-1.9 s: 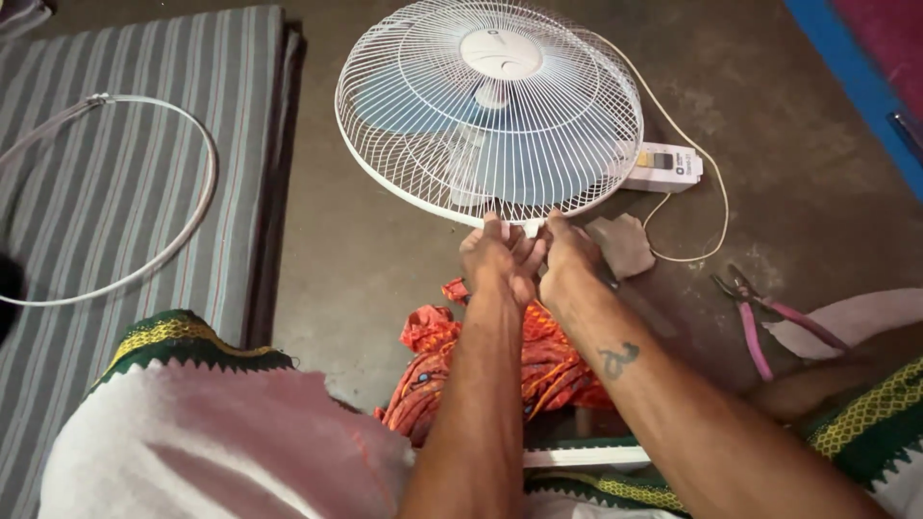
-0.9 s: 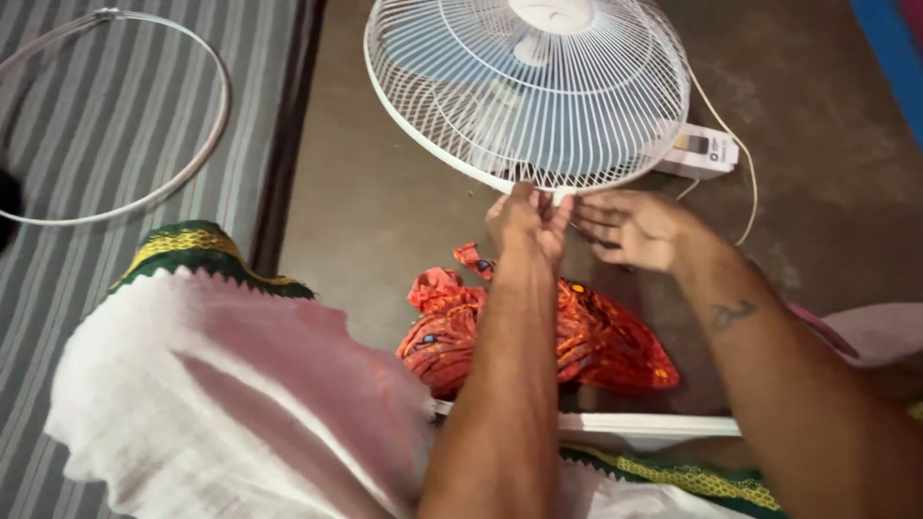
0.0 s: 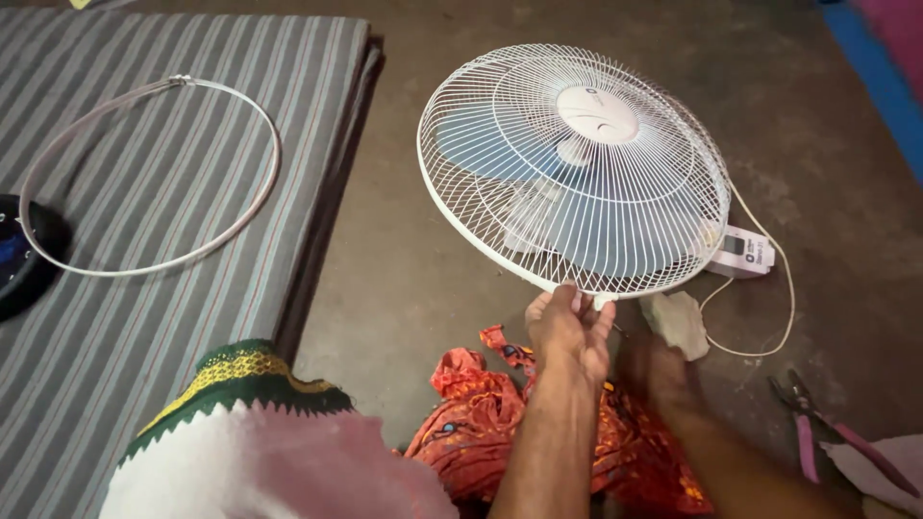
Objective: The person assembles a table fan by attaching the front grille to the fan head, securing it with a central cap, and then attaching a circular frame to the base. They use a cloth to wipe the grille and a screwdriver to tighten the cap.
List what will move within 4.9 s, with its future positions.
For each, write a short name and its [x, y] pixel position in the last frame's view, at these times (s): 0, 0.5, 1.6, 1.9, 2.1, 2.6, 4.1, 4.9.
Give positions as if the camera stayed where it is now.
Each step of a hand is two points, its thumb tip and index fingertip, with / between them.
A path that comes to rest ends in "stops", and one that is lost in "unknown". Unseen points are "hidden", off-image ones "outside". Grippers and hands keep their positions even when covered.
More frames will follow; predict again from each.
white fan with wire grille and blue blades: [574, 170] [581, 173] [581, 181] [584, 179] [583, 180] [587, 179] [589, 178] [595, 174]
left hand: [570, 282]/[569, 289] [571, 286]/[576, 287] [567, 295]/[573, 297] [570, 297]/[579, 302] [569, 297]/[577, 304] [574, 294]/[577, 300] [571, 302]/[572, 312] [578, 297]/[579, 309]
right hand: [630, 352]/[633, 352] [645, 320]/[633, 322] [635, 323]/[620, 324] [631, 320]/[623, 318] [629, 319]/[626, 323] [631, 312]/[627, 332] [639, 320]/[626, 326] [634, 310]/[626, 331]

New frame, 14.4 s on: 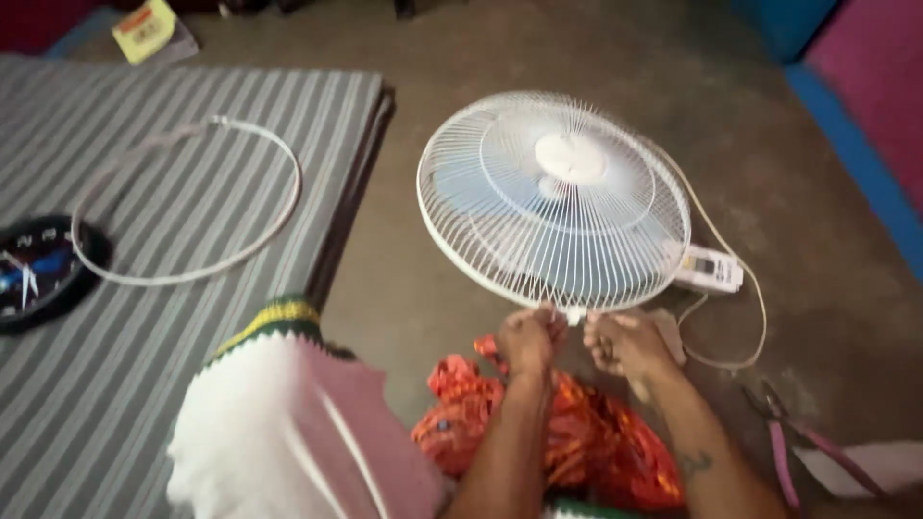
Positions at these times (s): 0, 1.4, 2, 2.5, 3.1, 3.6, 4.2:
white fan with wire grille and blue blades: [554, 202] [554, 201] [555, 165] [566, 125] [562, 145] stops
left hand: [547, 308]/[548, 311] [548, 299]/[544, 303] [539, 255]/[532, 258] [547, 216]/[546, 223] [546, 234]/[546, 239] [545, 240]/[545, 244] [544, 243]/[546, 247]
right hand: [594, 319]/[591, 332] [595, 310]/[589, 312] [581, 264]/[574, 268] [586, 230]/[579, 237] [588, 250]/[585, 250] [586, 259]/[585, 255] [586, 255]/[583, 263]

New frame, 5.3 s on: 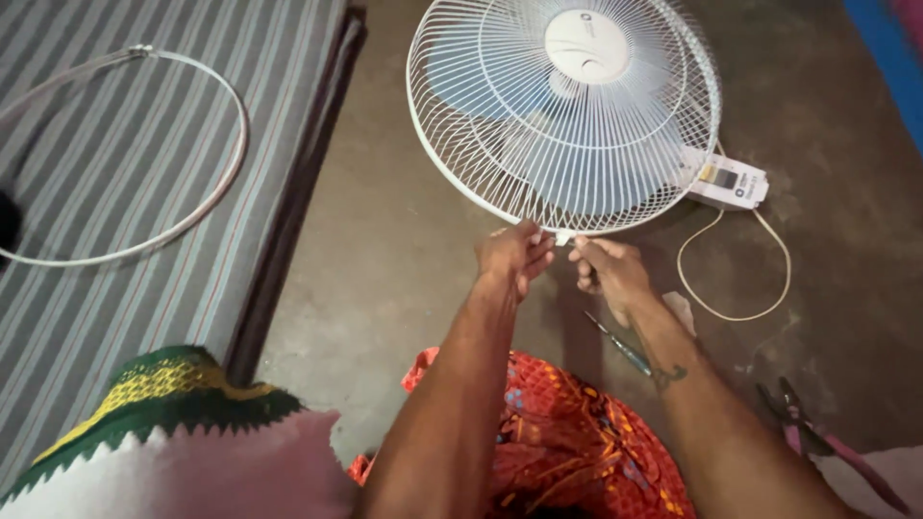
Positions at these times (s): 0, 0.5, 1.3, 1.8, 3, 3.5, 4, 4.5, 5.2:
right hand: [581, 239]/[575, 255] [584, 248]/[579, 251] [585, 237]/[575, 241] [582, 237]/[575, 240] [584, 229]/[574, 240] [582, 234]/[574, 235] [586, 229]/[578, 229] stops

